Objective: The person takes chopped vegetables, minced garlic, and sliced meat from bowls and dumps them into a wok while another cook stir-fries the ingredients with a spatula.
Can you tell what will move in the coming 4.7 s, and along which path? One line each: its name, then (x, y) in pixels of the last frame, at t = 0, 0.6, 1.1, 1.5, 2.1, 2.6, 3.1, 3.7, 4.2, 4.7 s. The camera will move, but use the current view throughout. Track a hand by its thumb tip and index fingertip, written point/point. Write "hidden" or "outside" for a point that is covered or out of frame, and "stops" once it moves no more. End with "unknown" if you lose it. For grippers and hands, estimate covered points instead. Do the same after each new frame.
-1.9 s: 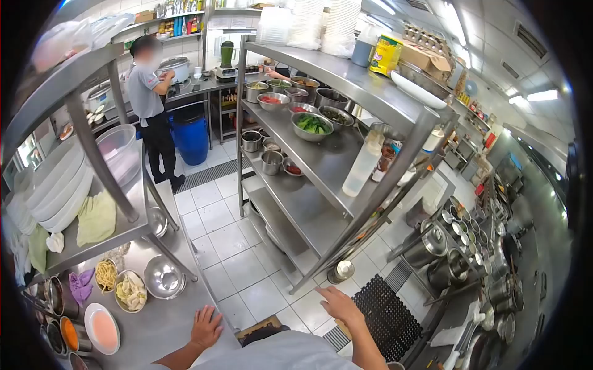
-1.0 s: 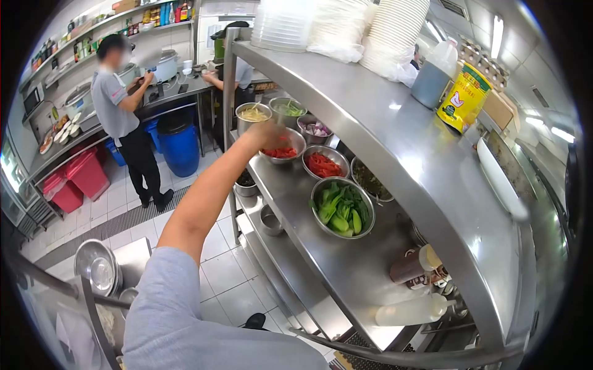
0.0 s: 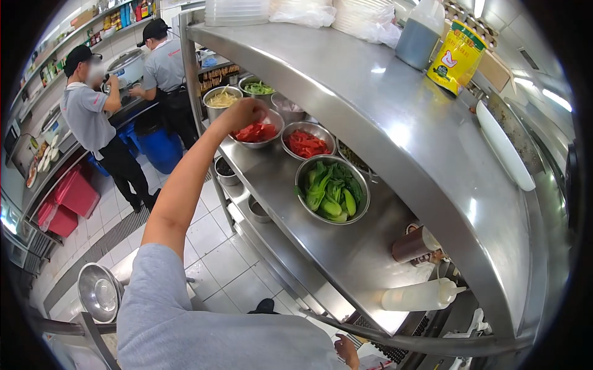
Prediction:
handful of chopped red pepper: (257, 116) (195, 148) outside outside hidden hidden hidden hidden hidden hidden
left hand: (260, 114)/(265, 112) (221, 206)/(253, 175) unknown
right hand: (336, 344)/(336, 336) (339, 355)/(339, 345) outside outside outside outside unknown

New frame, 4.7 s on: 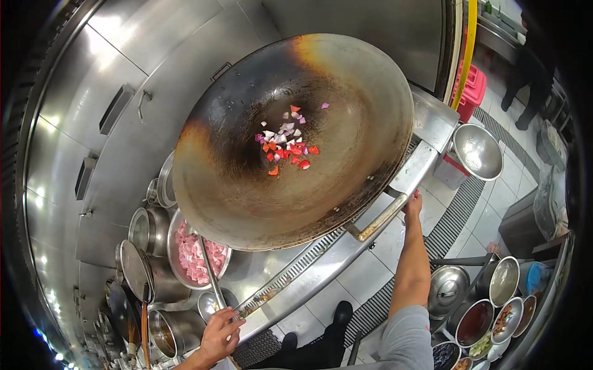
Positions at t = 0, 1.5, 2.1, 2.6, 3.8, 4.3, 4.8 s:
steel ladle with wooden grip: (211, 275) (220, 259) (201, 253) (220, 268) hidden hidden hidden
long metal wok spatula: hidden hidden hidden hidden (396, 210) (396, 210) (385, 217)
left hand: (237, 330)/(243, 322) outside (122, 368)/(114, 362) outside (335, 283)/(346, 265) unknown
right hand: (411, 192)/(410, 192) (235, 312)/(245, 305) (204, 318)/(216, 311) (224, 317)/(232, 312) (392, 235)/(399, 232) unknown

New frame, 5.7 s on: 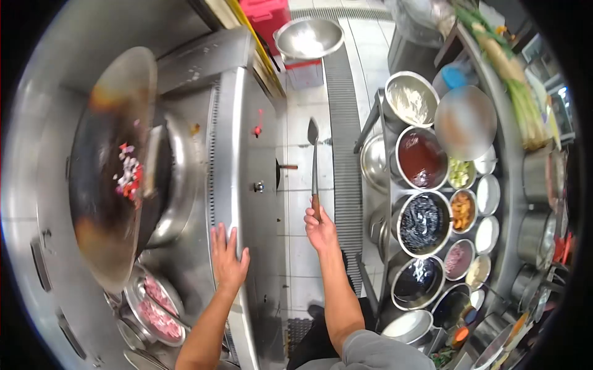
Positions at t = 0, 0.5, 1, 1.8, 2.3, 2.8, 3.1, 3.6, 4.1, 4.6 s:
long metal wok spatula: (314, 168) (134, 220) (97, 299) (94, 306) (76, 317) hidden (270, 95) (239, 79) (93, 222) (83, 200)
left hand: (245, 251)/(233, 228) outside outside outside outside outside outside outside outside outside
right hand: (323, 204)/(313, 200) (226, 352)/(219, 321) (111, 307)/(110, 303) (113, 317)/(104, 306) (109, 344)/(91, 333) (94, 18)/outside (279, 147)/(282, 122) (266, 164)/(267, 136) (79, 234)/(81, 224) (83, 209)/(81, 203)

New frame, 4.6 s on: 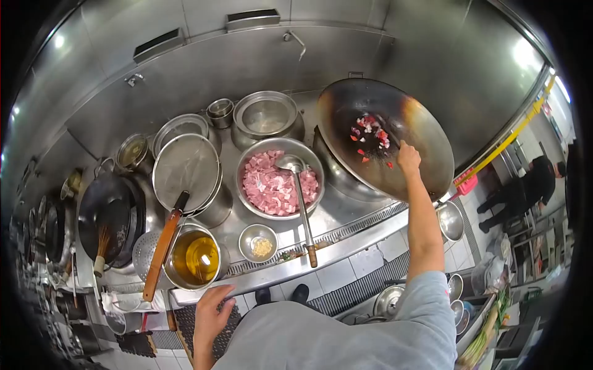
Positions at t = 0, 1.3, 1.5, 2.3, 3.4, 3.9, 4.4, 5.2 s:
long metal wok spatula: (391, 137) (418, 172) (427, 195) (385, 154) (428, 172) (401, 145) (397, 162) (400, 147)
left hand: (234, 302)/(233, 287) (238, 300)/(239, 289) (239, 294)/(242, 283) (239, 305)/(242, 294) (240, 294)/(243, 284) (234, 289)/(238, 278) (239, 288)/(242, 276) (239, 297)/(242, 285)
right hand: (403, 151)/(401, 145) (448, 184)/(444, 181) (464, 197)/(458, 191) (400, 162)/(397, 160) (454, 180)/(451, 179) (415, 154)/(413, 153) (429, 173)/(424, 166) (413, 165)/(410, 160)

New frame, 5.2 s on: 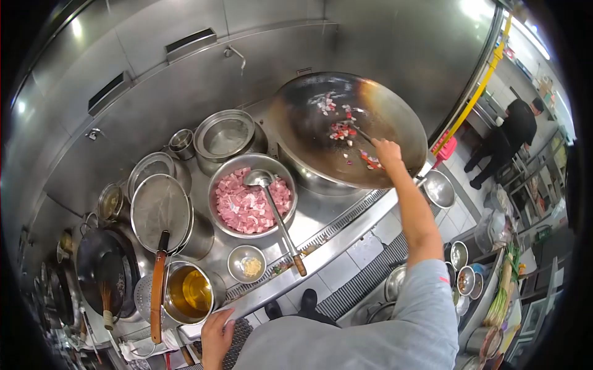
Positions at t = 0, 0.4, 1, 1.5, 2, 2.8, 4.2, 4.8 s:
long metal wok spatula: (361, 133) (425, 166) (361, 110) (386, 158) (357, 141) (374, 158) (393, 161) (348, 127)
left hand: (233, 323)/(231, 311) (232, 303)/(233, 292) (237, 326)/(235, 315) (235, 314)/(237, 303) (228, 318)/(228, 308) (247, 309)/(247, 296) (229, 303)/(229, 292) (241, 316)/(241, 306)
right hand: (380, 148)/(375, 143) (458, 167)/(452, 163) (367, 122)/(367, 122) (420, 164)/(415, 159) (389, 152)/(384, 149) (415, 165)/(407, 155) (426, 159)/(420, 158) (362, 135)/(357, 131)

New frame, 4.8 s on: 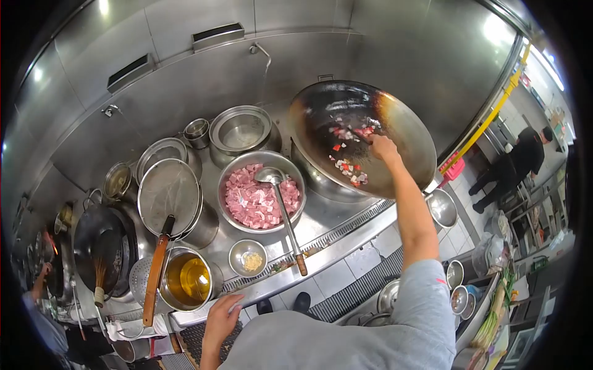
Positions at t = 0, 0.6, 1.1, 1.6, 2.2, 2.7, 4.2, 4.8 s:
long metal wok spatula: (364, 136) (390, 178) (384, 142) (421, 180) (365, 136) hidden (384, 136) (382, 169)
left hand: (240, 308)/(240, 298) (233, 298)/(236, 287) (232, 316)/(233, 305) (236, 296)/(239, 286) (241, 313)/(242, 302) (236, 302)/(240, 289) (243, 313)/(244, 302) (254, 304)/(256, 293)
right hand: (376, 145)/(372, 141) (428, 181)/(422, 174) (396, 155)/(394, 152) (453, 185)/(448, 177) (371, 145)/(370, 139) (443, 183)/(445, 179) (389, 148)/(390, 144) (404, 183)/(400, 171)

